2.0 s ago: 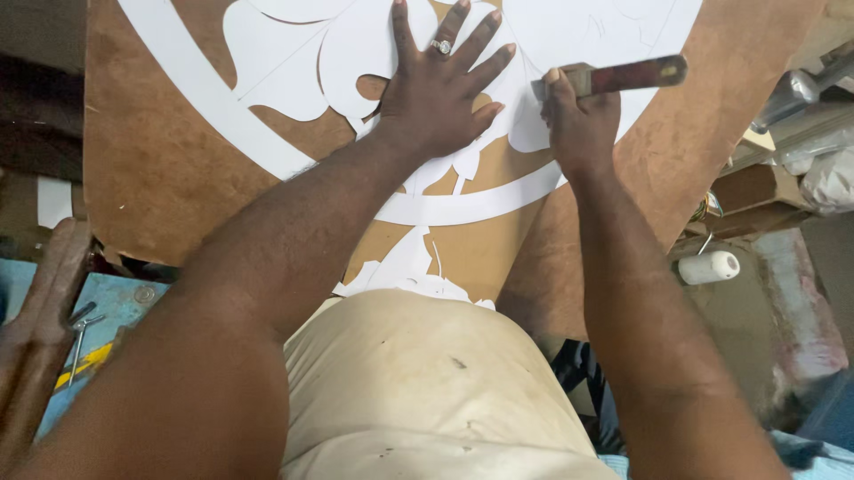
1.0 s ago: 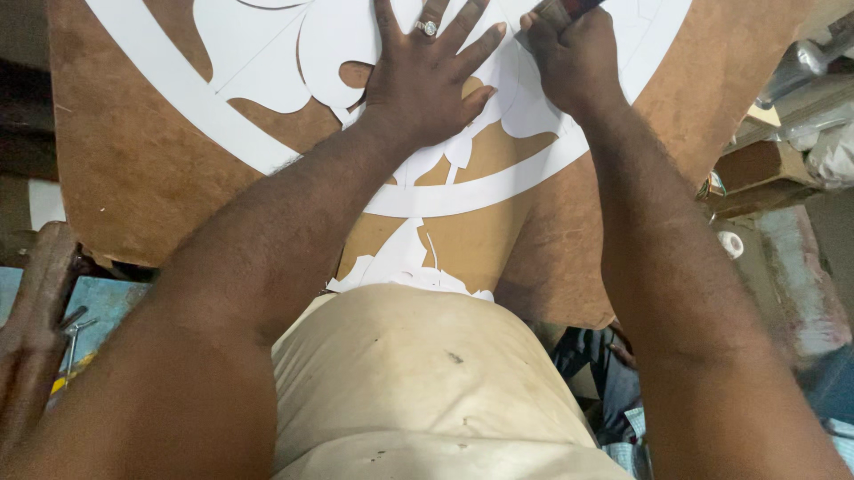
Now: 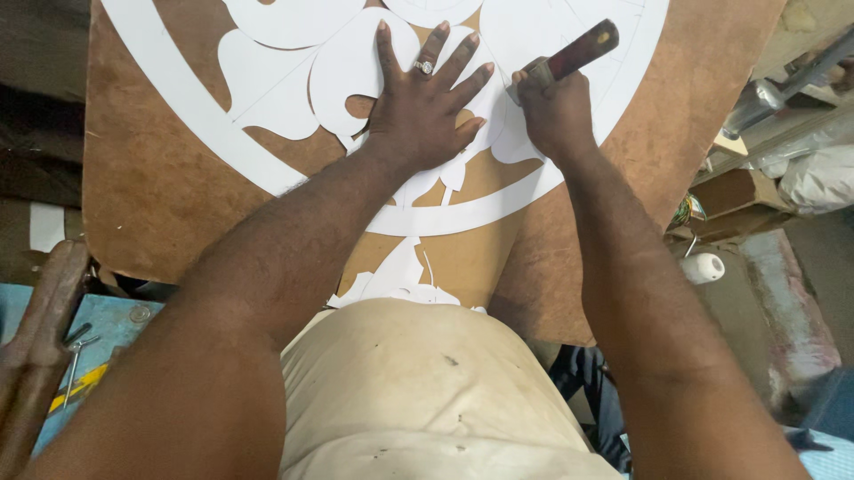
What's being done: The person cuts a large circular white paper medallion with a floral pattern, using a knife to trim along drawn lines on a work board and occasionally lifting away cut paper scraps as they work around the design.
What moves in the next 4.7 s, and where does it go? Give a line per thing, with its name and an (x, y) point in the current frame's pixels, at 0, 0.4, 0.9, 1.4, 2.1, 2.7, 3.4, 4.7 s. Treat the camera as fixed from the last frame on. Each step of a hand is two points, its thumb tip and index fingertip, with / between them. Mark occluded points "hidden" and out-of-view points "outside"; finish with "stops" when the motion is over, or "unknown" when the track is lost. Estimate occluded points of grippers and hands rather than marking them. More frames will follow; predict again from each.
knife with red-brown handle: (567, 60) (570, 71) (569, 89) (569, 104) (566, 131) (562, 164) (563, 186) (566, 191)
left hand: (479, 122)/(486, 64) (479, 123)/(484, 65) (478, 122)/(482, 65) (478, 122)/(481, 63) (479, 125)/(485, 67) (490, 135)/(504, 101) (499, 141)/(497, 139) (496, 135)/(499, 135)
right hand: (518, 76)/(517, 89) (520, 83)/(516, 96) (520, 96)/(515, 108) (518, 108)/(513, 123) (519, 125)/(507, 147) (522, 137)/(513, 143) (531, 155)/(528, 147) (536, 154)/(530, 147)

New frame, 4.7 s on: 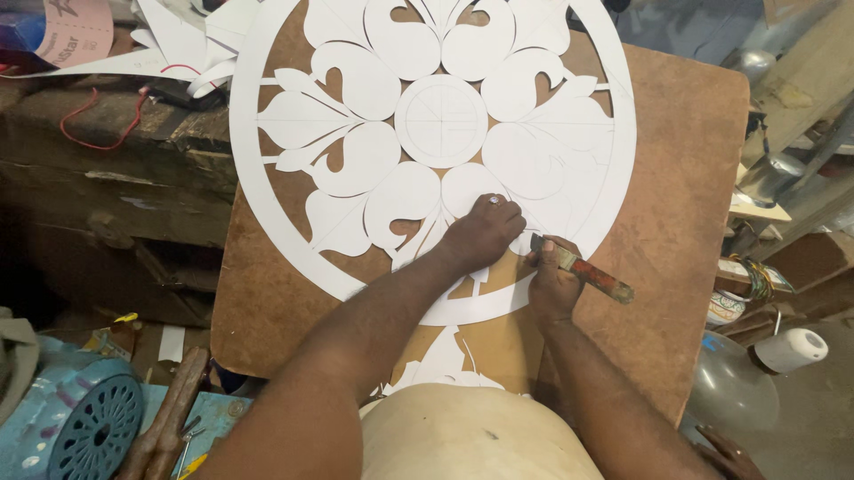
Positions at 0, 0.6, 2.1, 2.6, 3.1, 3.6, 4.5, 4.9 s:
knife with red-brown handle: (583, 269) (592, 260) (566, 211) (549, 197) (546, 198) (547, 192) (536, 199) (534, 201)
round white floral paper medallion: (440, 121) (444, 117) (547, 118) (539, 124) stops
left hand: (512, 231)/(515, 230) (501, 272)/(504, 237) (471, 207)/(472, 179) (472, 208)/(469, 177) stops
right hand: (549, 241)/(544, 236) (557, 236)/(552, 230) (524, 201)/(515, 207) (510, 193)/(502, 203) (507, 194)/(503, 198) (507, 192)/(499, 204) (497, 202)/(495, 206) (494, 207)/(492, 214)

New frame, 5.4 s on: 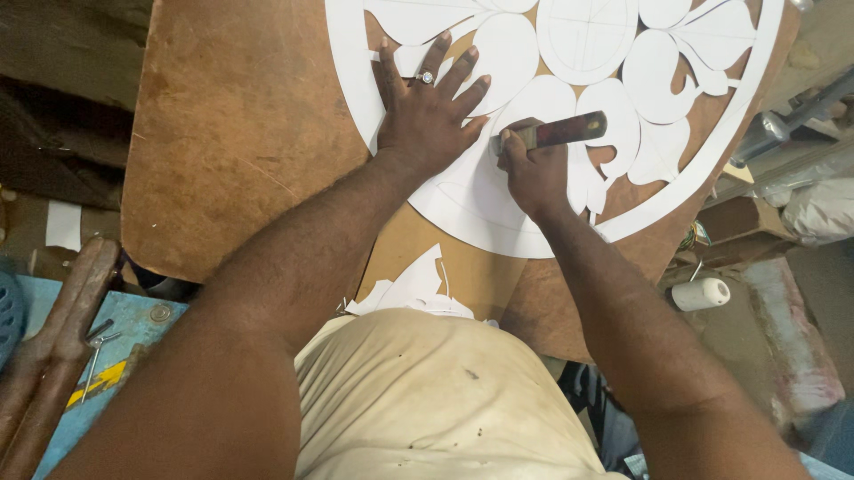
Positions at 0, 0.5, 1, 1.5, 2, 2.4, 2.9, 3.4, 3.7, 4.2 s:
knife with red-brown handle: (554, 132) (552, 140) (549, 145) (575, 135) (569, 122) (570, 120) (576, 107) (558, 72) (559, 81) (577, 121)
right hand: (506, 134)/(501, 139) (504, 145)/(501, 149) (513, 156)/(504, 160) (525, 127)/(519, 133) (523, 111)/(515, 118) (525, 110)/(516, 118) (527, 103)/(519, 114) (519, 92)/(515, 107) (520, 97)/(518, 105) (527, 111)/(510, 137)

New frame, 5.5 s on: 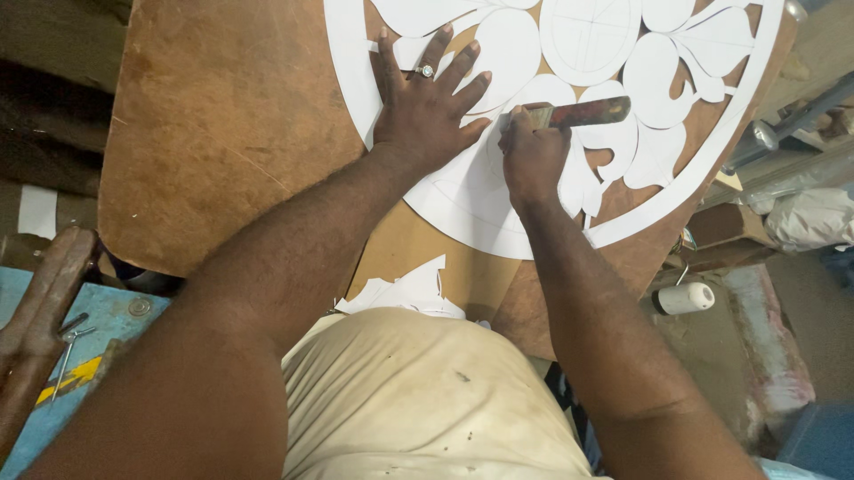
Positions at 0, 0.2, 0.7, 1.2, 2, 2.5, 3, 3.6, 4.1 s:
knife with red-brown handle: (570, 116) (568, 116) (563, 122) (559, 126) (549, 134) (544, 142) (576, 159) (582, 159) (585, 159)
left hand: (487, 124)/(482, 76) (486, 124)/(483, 74) (486, 124)/(481, 74) (486, 124)/(483, 75) (487, 126)/(483, 77) (486, 126)/(487, 76) (484, 167)/(493, 154) (491, 163)/(490, 163) (468, 235)/(471, 225)
right hand: (517, 109)/(504, 134) (516, 111)/(508, 123) (512, 118)/(504, 131) (508, 128)/(502, 137) (502, 145)/(500, 152) (505, 159)/(501, 157) (529, 143)/(522, 143) (536, 139)/(526, 143) (539, 140)/(532, 139)

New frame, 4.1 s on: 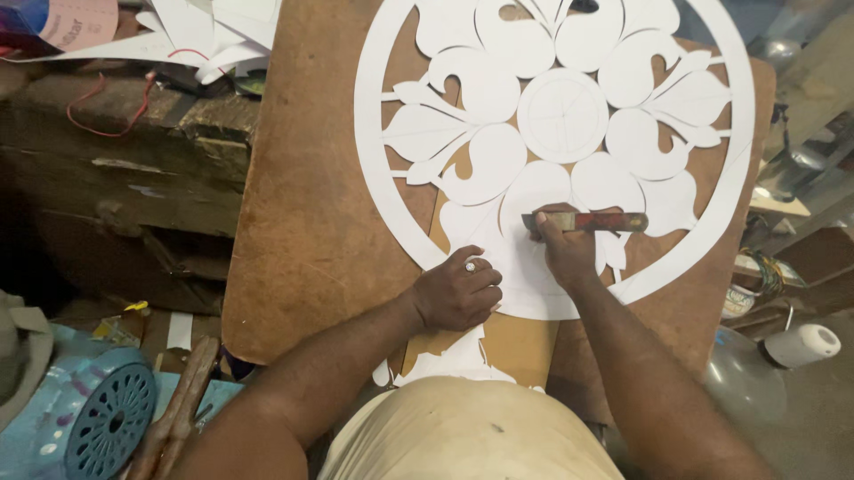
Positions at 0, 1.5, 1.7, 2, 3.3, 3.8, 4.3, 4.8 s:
knife with red-brown handle: (586, 221) (723, 280) (742, 192) (723, 184) (638, 258) (606, 224) (584, 160) (581, 158)
round white floral paper medallion: (562, 116) (529, 109) (483, 102) (424, 120) (436, 107) (386, 185) stops
left hand: (490, 304)/(490, 294) (506, 278)/(504, 236) (510, 271)/(509, 229) (511, 259)/(517, 218) (510, 258)/(517, 212) (516, 251)/(513, 207) (518, 249)/(508, 198) (518, 248)/(500, 194)
right hand: (540, 214)/(536, 214) (682, 258)/(672, 257) (691, 178)/(675, 190) (665, 161)/(671, 154) (599, 242)/(585, 248) (564, 213)/(551, 223) (539, 161)/(533, 170) (536, 160)/(531, 171)

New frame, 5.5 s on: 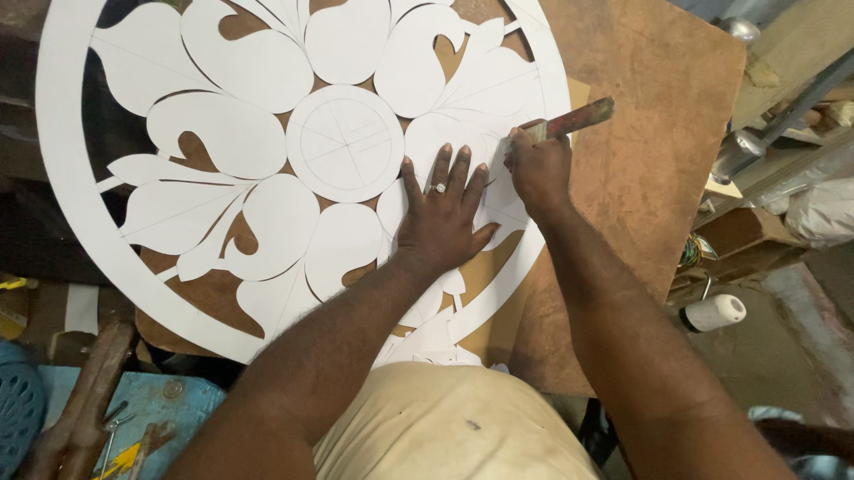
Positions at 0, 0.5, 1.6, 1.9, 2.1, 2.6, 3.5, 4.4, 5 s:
knife with red-brown handle: (563, 124) (557, 126) (575, 137) (577, 124) (573, 129) (569, 134) (586, 202) (576, 149) (576, 148)
round white floral paper medallion: (344, 144) (344, 144) (344, 144) (344, 144) (344, 144) (344, 144) (363, 98) stops
right hand: (515, 131)/(511, 137) (512, 132)/(509, 139) (530, 134)/(521, 141) (528, 128)/(522, 135) (526, 133)/(521, 138) (522, 142)/(515, 150) (547, 187)/(540, 183) (530, 148)/(523, 162) (530, 148)/(523, 163)

